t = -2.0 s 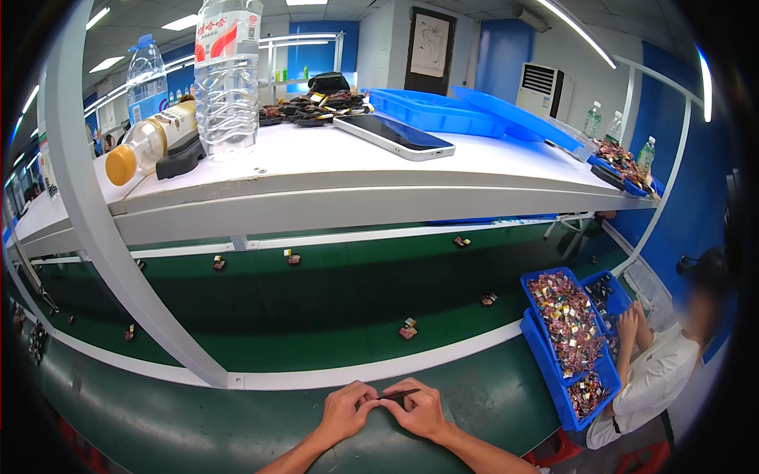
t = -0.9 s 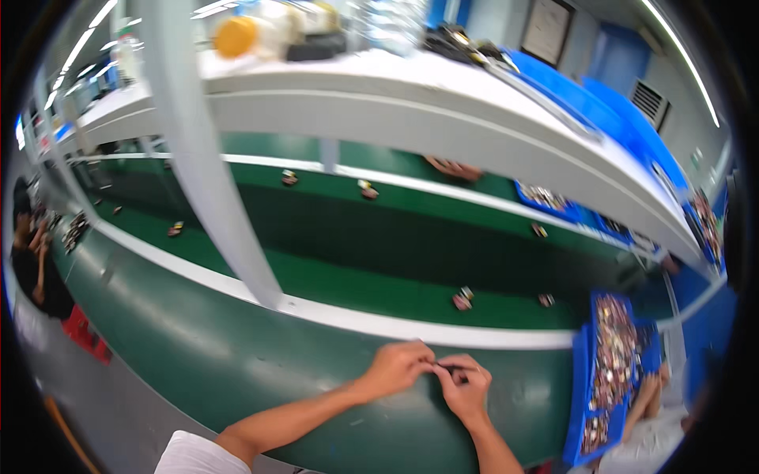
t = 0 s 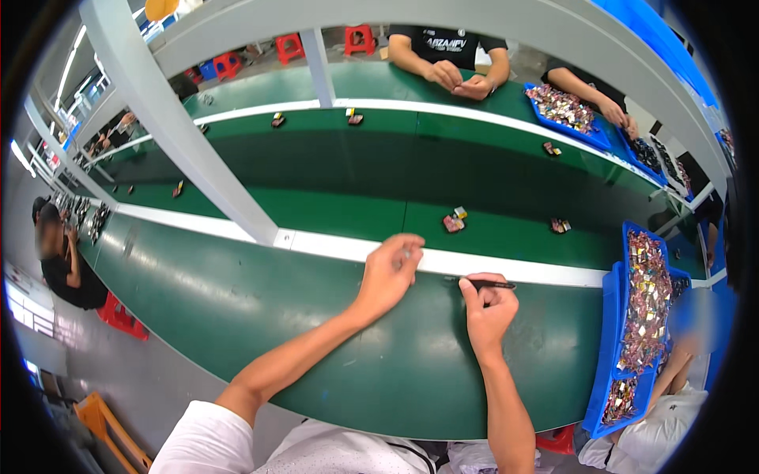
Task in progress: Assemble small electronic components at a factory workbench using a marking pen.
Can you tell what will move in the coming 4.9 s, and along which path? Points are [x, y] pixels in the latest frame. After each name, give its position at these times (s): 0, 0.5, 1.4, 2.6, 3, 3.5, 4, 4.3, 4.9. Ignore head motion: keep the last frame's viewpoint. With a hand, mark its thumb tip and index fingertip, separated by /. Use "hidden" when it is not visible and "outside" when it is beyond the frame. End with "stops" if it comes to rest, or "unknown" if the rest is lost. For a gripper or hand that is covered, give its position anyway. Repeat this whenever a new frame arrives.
black pen-like tweezers: [483, 282] [471, 280] [479, 278] [466, 292] [467, 292] [468, 294] [464, 298] stops
small black electronic module with battery: [454, 222] [445, 220] [427, 260] [428, 287] [430, 288] [432, 288] [429, 286] stops
left hand: [421, 251]/[421, 241] [438, 208]/[423, 217] [418, 248]/[412, 248] [424, 285]/[426, 276] [427, 289]/[431, 279] [423, 282]/[430, 276] stops
right hand: [464, 282]/[470, 281] [451, 281]/[459, 277] [460, 279]/[466, 274] [444, 299]/[452, 291] [446, 297]/[453, 290] [446, 299]/[453, 292] [445, 299]/[451, 294] [442, 300]/[449, 294] [440, 302]/[447, 295]

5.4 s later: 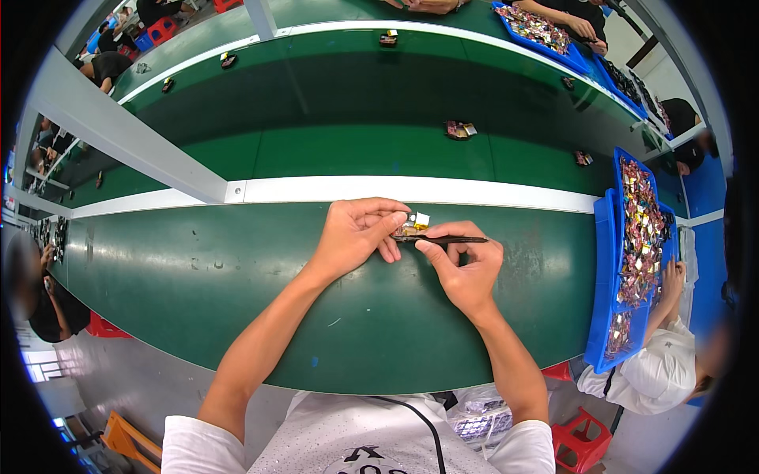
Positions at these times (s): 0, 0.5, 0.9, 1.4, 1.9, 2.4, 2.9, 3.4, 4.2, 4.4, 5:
black pen-like tweezers: [445, 239] [437, 257] [428, 254] [438, 232] [431, 229] [455, 217] [457, 226] [459, 227] [462, 224] [464, 224] [462, 237]
small black electronic module with battery: [410, 228] [410, 227] [407, 227] [316, 126] [288, 132] stops
small black electronic module with battery: [459, 130] [459, 130] [459, 130] [459, 130] [433, 131] [426, 200] [418, 224] stops
right hand: [422, 240]/[431, 232] [420, 247]/[421, 247] [414, 245]/[415, 246] [420, 228]/[429, 223] [418, 228]/[426, 223] [432, 222]/[442, 220] [437, 228]/[446, 222] [437, 228]/[446, 221] [439, 229]/[445, 221] [438, 229]/[446, 223] [434, 234]/[442, 230]

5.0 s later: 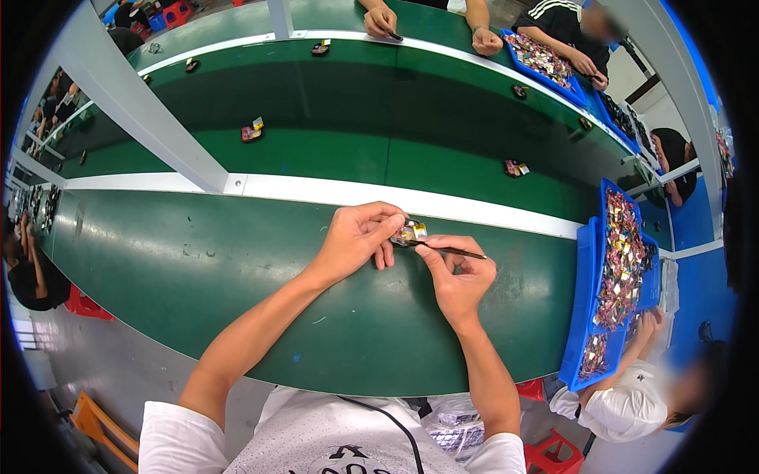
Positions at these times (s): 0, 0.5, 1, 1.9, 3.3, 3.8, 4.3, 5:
black pen-like tweezers: [448, 250] [443, 249] [440, 253] [434, 256] [421, 253] [426, 238] [425, 241] [450, 229]
small black electronic module with battery: [409, 232] [408, 235] [405, 238] [405, 236] [402, 230] [306, 127] [288, 130] [288, 130]
small black electronic module with battery: [515, 168] [515, 168] [515, 168] [515, 168] [515, 168] [515, 168] [422, 146] [394, 215]
left hand: [398, 217]/[406, 219] [400, 223]/[406, 223] [398, 223]/[404, 224] [399, 224]/[404, 224] [395, 224]/[396, 217] [303, 118]/[299, 117] [430, 136]/[417, 140] [397, 211]/[387, 210]
right hand: [422, 245]/[430, 242] [421, 246]/[427, 243] [416, 249]/[423, 245] [414, 252]/[420, 249] [409, 245]/[411, 245] [420, 233]/[428, 230] [416, 237]/[422, 235] [431, 231]/[439, 226]

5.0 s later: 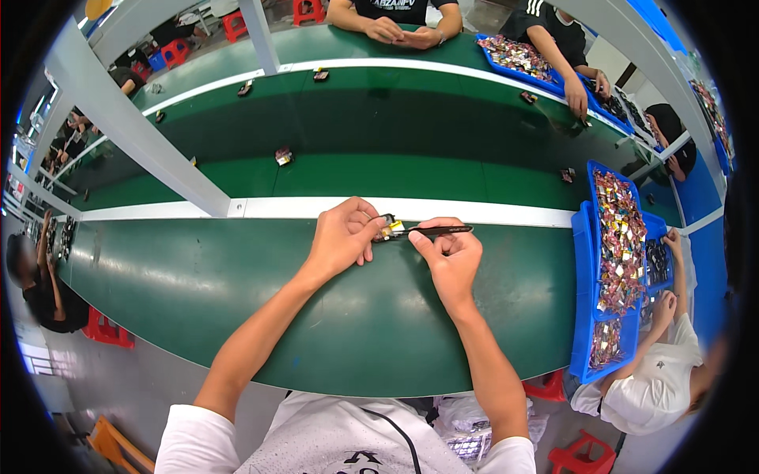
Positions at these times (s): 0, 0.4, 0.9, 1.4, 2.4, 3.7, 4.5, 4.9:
black pen-like tweezers: [433, 231] [430, 238] [427, 239] [428, 239] [429, 239] [428, 248] [423, 249] [416, 263]
small black electronic module with battery: [389, 228] [378, 230] [381, 232] [385, 234] [391, 237] [396, 241] stops
right hand: [414, 235]/[421, 230] [410, 242]/[418, 236] [408, 244]/[416, 237] [407, 244]/[413, 239] [409, 244]/[414, 238] [406, 248]/[411, 246] [402, 251]/[407, 243] [399, 257]/[398, 253]

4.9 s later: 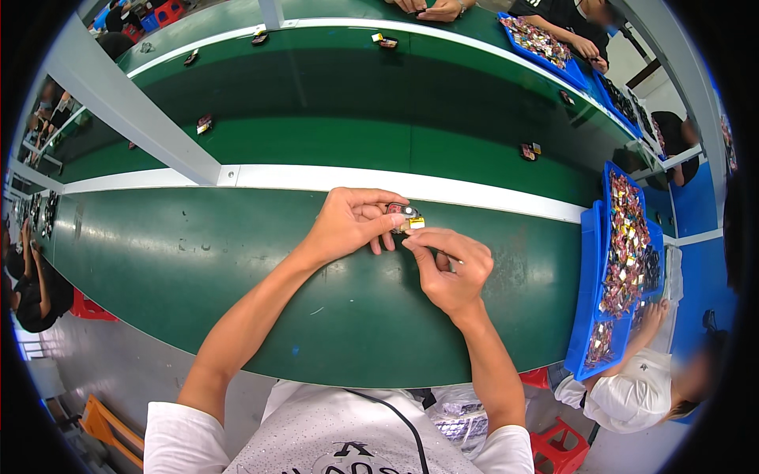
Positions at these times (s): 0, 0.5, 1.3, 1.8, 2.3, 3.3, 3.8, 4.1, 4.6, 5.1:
black pen-like tweezers: [433, 249] [420, 250] [412, 238] [412, 238] [410, 236] [435, 226] [442, 223] [445, 222] [444, 224] [448, 232]
small black electronic module with battery: [404, 219] [395, 217] [270, 129] stops
small black electronic module with battery: [530, 152] [530, 152] [530, 152] [515, 147] [460, 175] [396, 213] [403, 216] [404, 217] [407, 217] [405, 224]
left hand: [398, 213]/[406, 206] [395, 218]/[400, 210] [415, 123]/[413, 122] [491, 140]/[475, 139] [416, 157]/[410, 161] [392, 202]/[390, 200] [400, 209]/[398, 203] [398, 209]/[397, 203] [396, 209]/[397, 201] [399, 206]/[403, 209]
right hand: [414, 240]/[415, 237] [408, 241]/[408, 241] [404, 233]/[411, 230] [401, 233]/[405, 230] [394, 236]/[404, 232] [418, 228]/[425, 221] [422, 226]/[428, 217] [425, 226]/[431, 216] [423, 227]/[429, 218] [421, 229]/[428, 224]

